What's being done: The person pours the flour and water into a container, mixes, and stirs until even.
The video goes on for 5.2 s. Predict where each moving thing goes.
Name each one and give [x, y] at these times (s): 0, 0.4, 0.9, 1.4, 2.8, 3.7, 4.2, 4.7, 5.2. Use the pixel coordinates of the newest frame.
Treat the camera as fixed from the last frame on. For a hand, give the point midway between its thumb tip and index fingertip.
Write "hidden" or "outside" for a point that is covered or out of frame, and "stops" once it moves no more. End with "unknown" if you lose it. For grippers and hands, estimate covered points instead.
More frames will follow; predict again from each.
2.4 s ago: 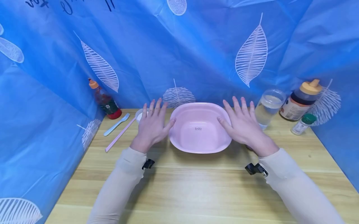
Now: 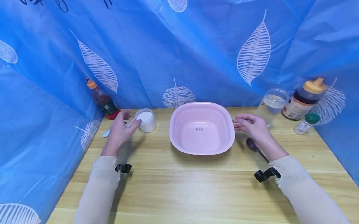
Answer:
small clear jar of flour: [146, 121] [146, 121] [146, 119] [146, 119] [152, 117] [175, 113] [181, 114] [184, 115] [186, 116]
left hand: [133, 116] [136, 118] [142, 119] [145, 119] [151, 118] [170, 117] [177, 118] [180, 119] [182, 120]

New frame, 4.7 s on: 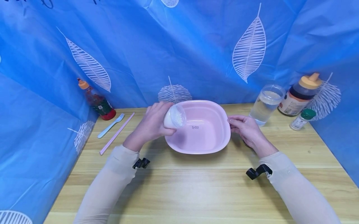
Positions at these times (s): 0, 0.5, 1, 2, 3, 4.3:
small clear jar of flour: [174, 117] [177, 118] [179, 120] [181, 120] stops
left hand: [175, 118] [177, 119] [179, 120] [182, 120] stops

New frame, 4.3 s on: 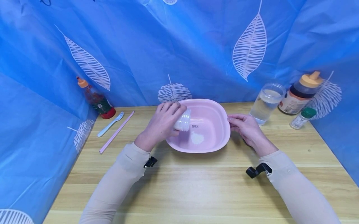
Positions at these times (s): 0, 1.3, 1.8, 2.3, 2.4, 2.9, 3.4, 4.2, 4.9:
small clear jar of flour: [182, 120] [181, 119] [176, 115] [168, 112] [165, 112] [152, 113] [147, 115] [145, 116] [145, 117]
left hand: [183, 122] [181, 119] [176, 117] [167, 113] [164, 112] [152, 112] [145, 114] [142, 116] [141, 116]

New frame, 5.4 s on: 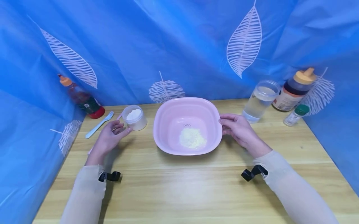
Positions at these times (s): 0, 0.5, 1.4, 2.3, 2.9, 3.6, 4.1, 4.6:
left hand: [124, 125] [132, 132] [152, 125] [154, 123] stops
right hand: [219, 119] [221, 116] [239, 115] [274, 102] [264, 95] [263, 93] [264, 91] [258, 94]

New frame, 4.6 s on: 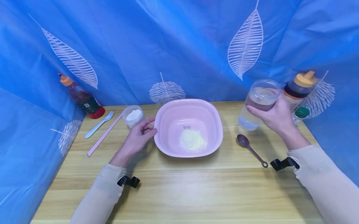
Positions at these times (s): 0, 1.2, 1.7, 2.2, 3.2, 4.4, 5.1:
tall clear water jar: [260, 105] [236, 118] [230, 123] [228, 125] [229, 127] [231, 128] [232, 129]
right hand: [258, 96] [232, 112] [224, 119] [220, 122] [220, 123] [222, 127] [223, 127]

